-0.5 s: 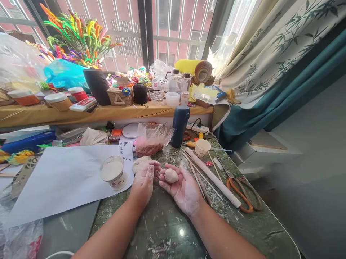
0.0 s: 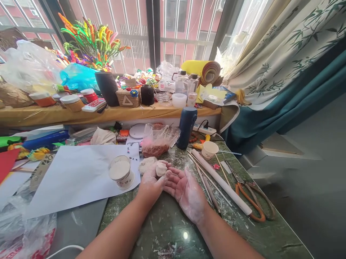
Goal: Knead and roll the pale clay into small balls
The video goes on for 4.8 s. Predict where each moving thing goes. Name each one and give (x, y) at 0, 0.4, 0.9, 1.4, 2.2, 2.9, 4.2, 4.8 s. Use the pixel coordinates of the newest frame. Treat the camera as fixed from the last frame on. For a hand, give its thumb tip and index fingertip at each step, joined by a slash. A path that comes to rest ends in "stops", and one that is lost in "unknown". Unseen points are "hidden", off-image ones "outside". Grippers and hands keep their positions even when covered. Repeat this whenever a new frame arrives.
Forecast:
small pale clay ball: (161, 169) (171, 176) (172, 185) (171, 184) (172, 181) (170, 189) (162, 177) (168, 174)
left hand: (170, 172)/(169, 166) (177, 179)/(181, 175) (181, 196)/(186, 181) (183, 189)/(188, 184) (170, 173)/(181, 181) (186, 188)/(181, 182) (157, 162)/(164, 177) (167, 170)/(173, 169)
right hand: (184, 165)/(168, 169) (175, 172)/(166, 190) (176, 176)/(172, 200) (174, 181)/(173, 201) (179, 173)/(169, 198) unknown

